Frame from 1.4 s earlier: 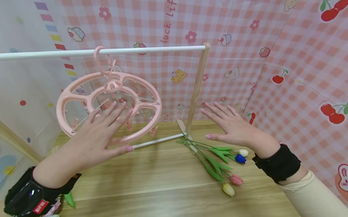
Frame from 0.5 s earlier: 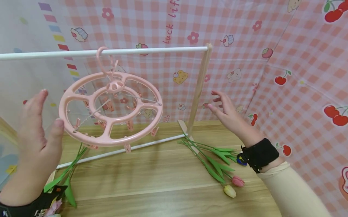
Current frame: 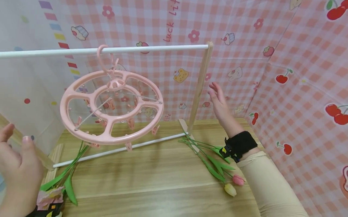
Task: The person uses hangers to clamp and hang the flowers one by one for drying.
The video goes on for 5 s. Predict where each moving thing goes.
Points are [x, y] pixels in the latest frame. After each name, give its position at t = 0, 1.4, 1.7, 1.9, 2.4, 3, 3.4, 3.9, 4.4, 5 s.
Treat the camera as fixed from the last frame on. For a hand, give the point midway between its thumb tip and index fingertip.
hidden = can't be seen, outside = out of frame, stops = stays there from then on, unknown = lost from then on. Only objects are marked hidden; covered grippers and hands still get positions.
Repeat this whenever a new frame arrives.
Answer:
yellow tulip with green stem: [60, 178] [60, 178] [60, 178] [60, 178] [60, 178] [63, 174] [63, 173] [63, 172] [54, 173] [40, 164]
left hand: [26, 129] [60, 164] [59, 169] [61, 176] [69, 172] [71, 168] [71, 169] [67, 169] [61, 168] [44, 162]
right hand: [209, 87] [197, 87] stops

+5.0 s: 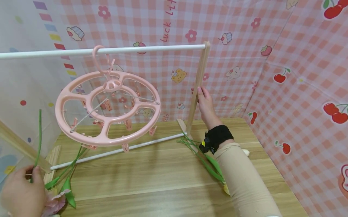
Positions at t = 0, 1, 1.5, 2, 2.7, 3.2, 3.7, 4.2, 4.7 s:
yellow tulip with green stem: [35, 167] [17, 160] [17, 160] [31, 160] [59, 160] [67, 160] [73, 158] [77, 157] [82, 158]
left hand: [41, 165] [20, 152] [14, 153] [31, 154] [68, 156] [80, 157] [85, 157] [91, 156] [95, 156]
right hand: [196, 88] [196, 87] [195, 88] [195, 88] [196, 87] [197, 87] [199, 101] [150, 146] [131, 147]

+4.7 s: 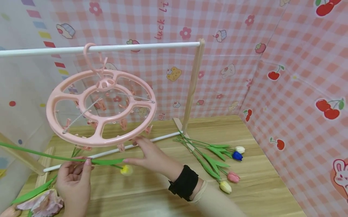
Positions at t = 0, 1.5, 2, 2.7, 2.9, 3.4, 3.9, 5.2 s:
yellow tulip with green stem: [75, 159] [90, 156] [89, 158] [93, 157] [93, 156] [94, 155] [93, 154] [95, 153]
left hand: [90, 156] [101, 155] [98, 155] [99, 154] [99, 154] [101, 152] [101, 151] [98, 153]

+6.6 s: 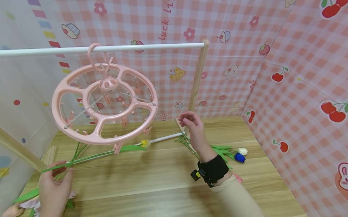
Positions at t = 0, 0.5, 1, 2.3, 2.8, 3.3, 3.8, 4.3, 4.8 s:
peach tulip with green stem: [36, 193] [36, 193] [36, 193] [36, 193] [57, 179] [57, 182] [53, 178] [47, 174] [42, 167]
left hand: [74, 162] [60, 165] [59, 165] [64, 169] [66, 172] [68, 174] [62, 170] [53, 164] [41, 161]
right hand: [182, 117] [200, 98] [199, 87] [194, 87] stops

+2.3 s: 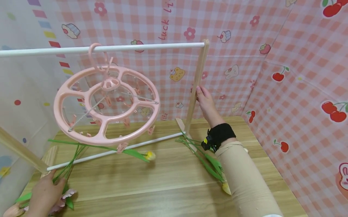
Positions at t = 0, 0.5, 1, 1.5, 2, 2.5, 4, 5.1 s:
peach tulip with green stem: [55, 179] [57, 179] [57, 181] [53, 177] [47, 174] [40, 167] [26, 171] [36, 171]
left hand: [64, 169] [66, 172] [68, 174] [62, 170] [54, 164] [42, 161] [19, 164] [22, 164]

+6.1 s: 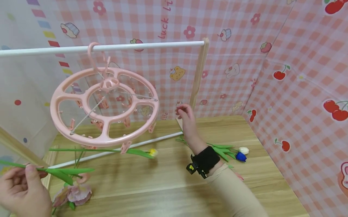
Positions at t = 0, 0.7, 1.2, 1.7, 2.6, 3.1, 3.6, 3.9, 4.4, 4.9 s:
peach tulip with green stem: [38, 168] [45, 170] [52, 171] [75, 166] [111, 159] [115, 155] [118, 154] stops
left hand: [34, 163] [44, 163] [50, 165] unknown
right hand: [177, 108] [152, 122] [155, 127] [153, 129] [145, 141] [144, 142] [145, 141] stops

